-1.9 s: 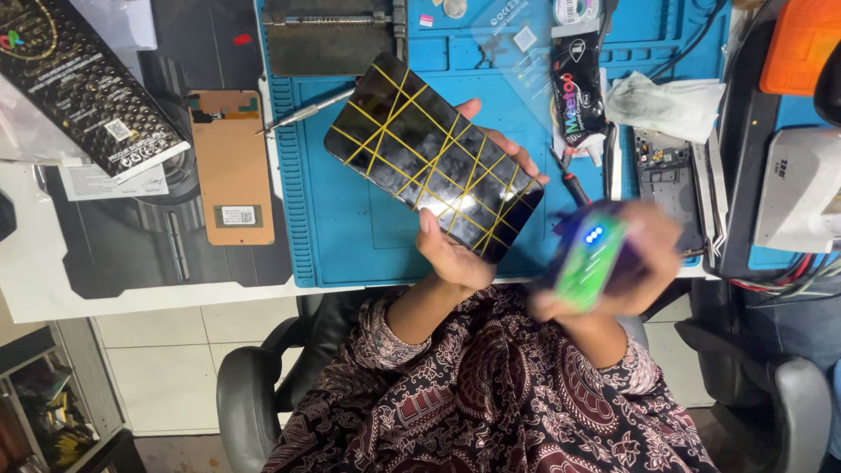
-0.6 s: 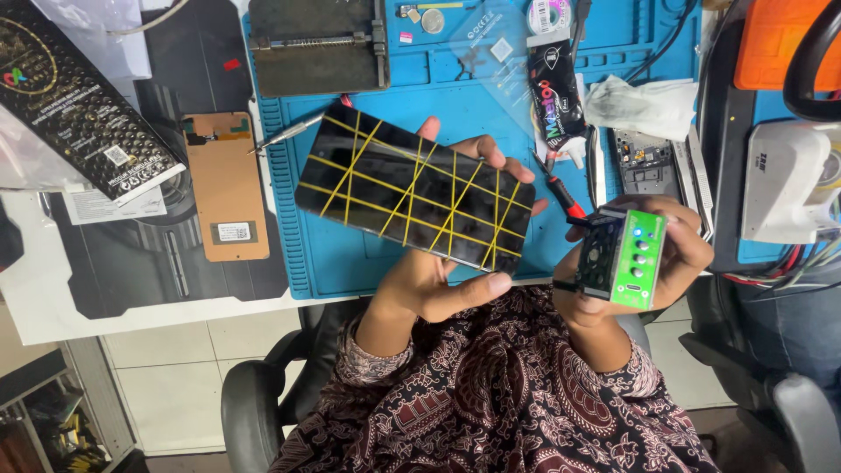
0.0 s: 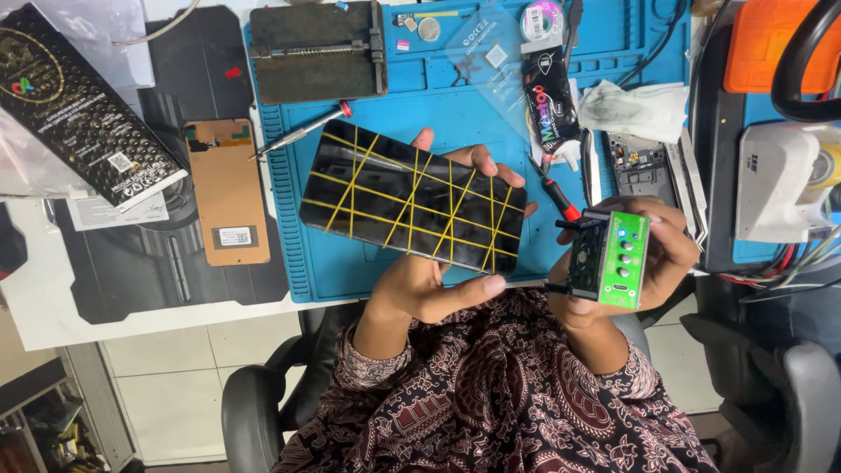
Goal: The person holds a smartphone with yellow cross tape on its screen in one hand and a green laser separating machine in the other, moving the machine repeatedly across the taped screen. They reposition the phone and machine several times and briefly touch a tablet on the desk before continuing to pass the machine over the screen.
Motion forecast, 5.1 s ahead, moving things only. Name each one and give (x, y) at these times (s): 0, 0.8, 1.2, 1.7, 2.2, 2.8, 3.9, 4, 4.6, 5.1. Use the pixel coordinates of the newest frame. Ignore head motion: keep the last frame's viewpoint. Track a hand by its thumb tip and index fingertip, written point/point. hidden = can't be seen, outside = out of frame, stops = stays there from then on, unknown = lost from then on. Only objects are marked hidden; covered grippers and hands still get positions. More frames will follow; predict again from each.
black smartphone with yellow crisscross bands: (413, 198) (410, 198) (411, 199) (407, 189) (394, 196) (387, 206) (379, 208) (377, 207) (376, 206) (365, 194)
green and black handheld machine with fan: (610, 259) (602, 257) (586, 266) (550, 253) (524, 261) (507, 251) (493, 243) (492, 242) (489, 241) (477, 226)
left hand: (495, 285)/(428, 140) (487, 280)/(423, 134) (501, 283)/(424, 134) (489, 281)/(435, 132) (494, 293)/(425, 139) (489, 294)/(425, 149) (479, 289)/(403, 144) (478, 289)/(401, 145) (477, 285)/(400, 144) (466, 269)/(392, 135)
right hand: (574, 302)/(656, 218) (566, 299)/(647, 215) (545, 307)/(631, 224) (506, 294)/(586, 210) (488, 318)/(554, 215) (481, 332)/(541, 208) (486, 309)/(557, 207) (505, 311)/(561, 203) (569, 234)/(580, 225) (590, 232)/(581, 225)

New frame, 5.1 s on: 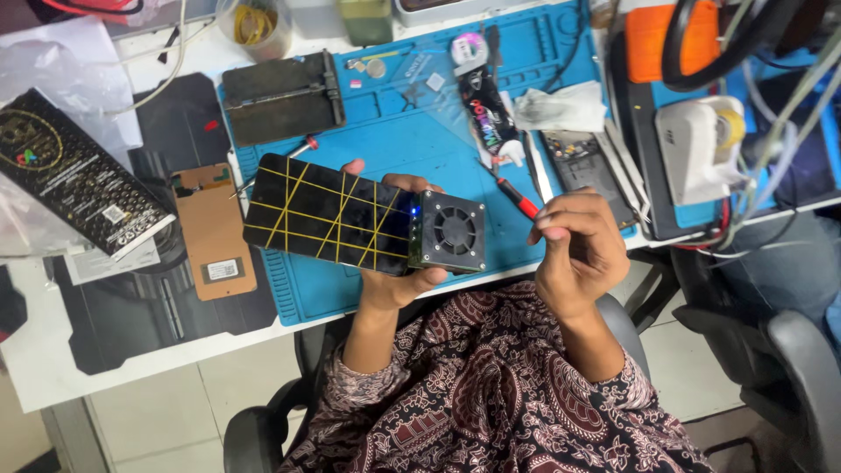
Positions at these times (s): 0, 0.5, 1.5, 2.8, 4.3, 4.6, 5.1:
black smartphone with yellow crisscross bands: (342, 217) (354, 199) (373, 178) (415, 175) (400, 195) stops
green and black handheld machine with fan: (449, 233) (459, 216) (469, 209) (488, 214) (485, 226) (514, 230) (511, 243)
left hand: (445, 273)/(360, 163) (455, 255)/(374, 147) (460, 245)/(403, 142) (484, 241)/(440, 145) (478, 261)/(428, 162) (470, 270)/(423, 158) (467, 279)/(419, 160)
right hand: (553, 222)/(546, 220) (526, 255)/(538, 254) (460, 260)/(482, 168) (468, 20)/outside (488, 266)/(498, 188) (506, 260)/(539, 190) (499, 274)/(531, 213)

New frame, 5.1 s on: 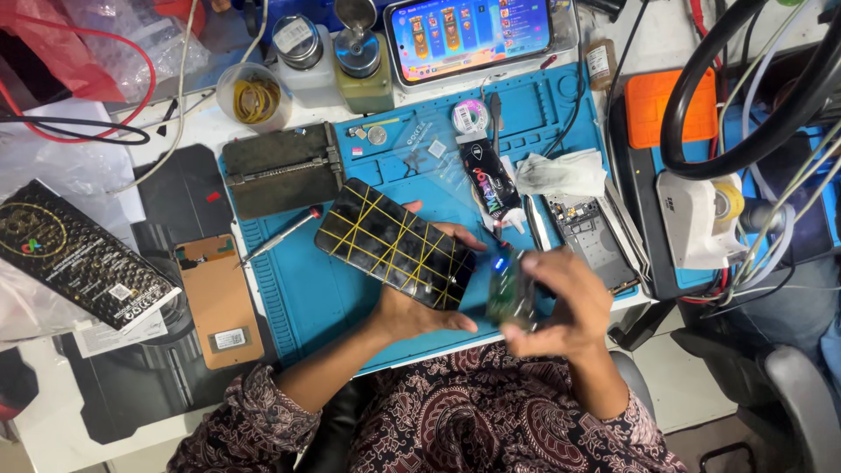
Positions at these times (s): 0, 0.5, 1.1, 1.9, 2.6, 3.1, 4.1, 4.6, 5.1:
black smartphone with yellow crisscross bands: (396, 244) (396, 254) (385, 263) (386, 265) (398, 254) (411, 249) (397, 262) (396, 252) (394, 251)
green and black handheld machine with fan: (513, 289) (552, 269) (539, 289) (543, 280) (531, 313) (571, 269) (506, 283) (500, 269) (497, 265)
left hand: (470, 329)/(420, 205) (476, 329)/(417, 209) (474, 336)/(406, 215) (474, 347)/(405, 216) (495, 345)/(419, 199) (504, 340)/(428, 199) (496, 322)/(427, 209) (489, 309)/(420, 199) (484, 303)/(415, 198)
right hand: (501, 319)/(532, 259) (535, 307)/(570, 241) (528, 328)/(563, 258) (521, 325)/(566, 257) (508, 353)/(566, 289) (546, 315)/(601, 245) (534, 284)/(542, 204) unknown

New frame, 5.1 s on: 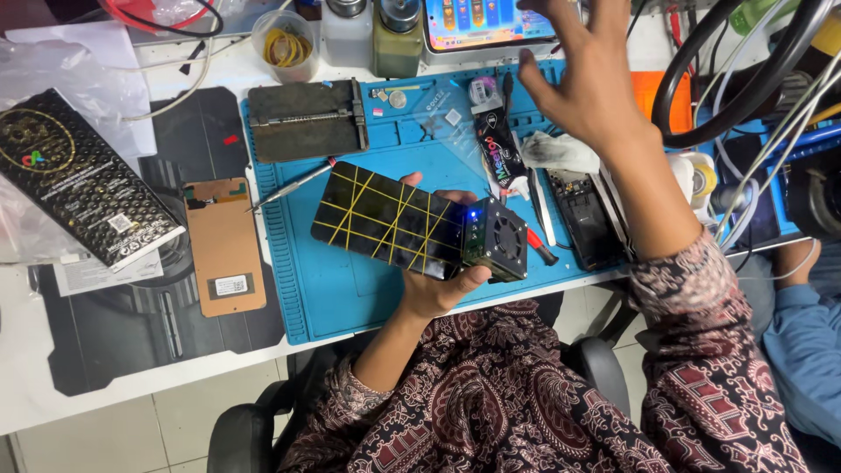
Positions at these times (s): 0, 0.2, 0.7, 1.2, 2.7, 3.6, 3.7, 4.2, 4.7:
black smartphone with yellow crisscross bands: (397, 222) (396, 223) (394, 222) (404, 220) (501, 232) (429, 251) (406, 249) (368, 226) (332, 221)
green and black handheld machine with fan: (495, 239) (494, 240) (491, 235) (545, 206) (613, 300) (529, 318) (511, 311) (456, 268) (424, 255)
left hand: (484, 272)/(418, 175) (483, 273)/(418, 177) (484, 269)/(412, 177) (490, 278)/(421, 172) (540, 338)/(524, 190) (496, 341)/(508, 257) (479, 331)/(486, 255) (440, 297)/(417, 197) (406, 285)/(362, 180)

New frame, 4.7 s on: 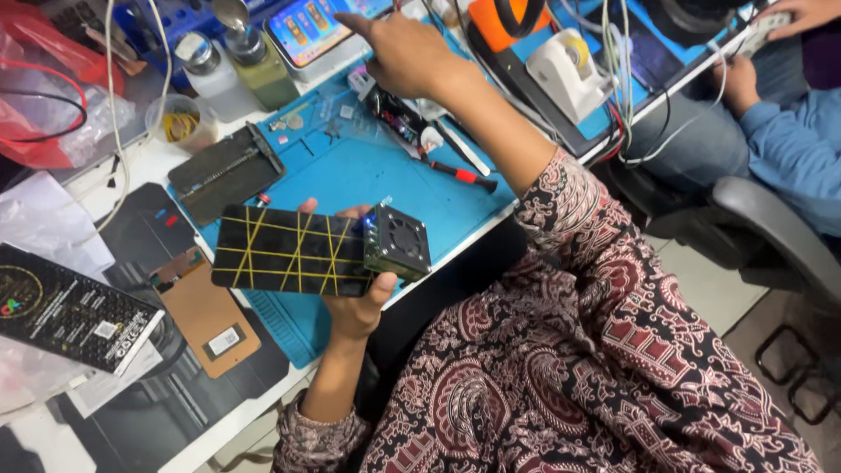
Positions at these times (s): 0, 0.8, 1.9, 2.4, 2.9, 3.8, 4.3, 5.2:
black smartphone with yellow crisscross bands: (301, 252) (323, 263) (318, 241) (342, 230) (350, 235) (352, 243) stops
green and black handheld machine with fan: (397, 243) (422, 255) (506, 294) (532, 270) (565, 262) (536, 212) (527, 298) (537, 302)
left hand: (392, 275)/(314, 207) (415, 289)/(337, 214) (395, 282)/(329, 192) (414, 274)/(352, 180) (433, 278)/(356, 185) (446, 292)/(347, 186) (436, 290)/(352, 193) (441, 290)/(341, 193)
right hand: (363, 58)/outside (434, 294)/(433, 220) (508, 322)/(512, 229) (491, 288)/(529, 218) (532, 287)/(562, 230) (521, 289)/(560, 201) (502, 303)/(541, 228) (515, 292)/(539, 236)

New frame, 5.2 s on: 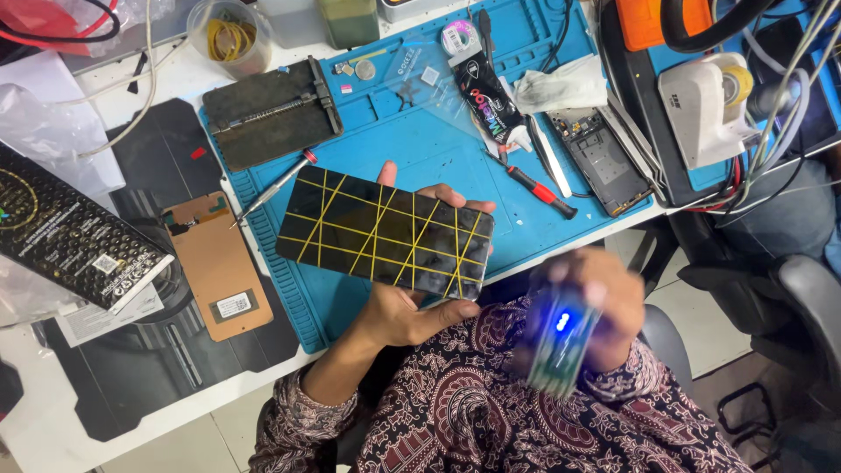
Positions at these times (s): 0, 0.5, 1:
green and black handheld machine with fan: (561, 339) (569, 290) (600, 210)
right hand: (539, 317)/(589, 275) (535, 320)/(582, 244) (559, 278)/(608, 200)

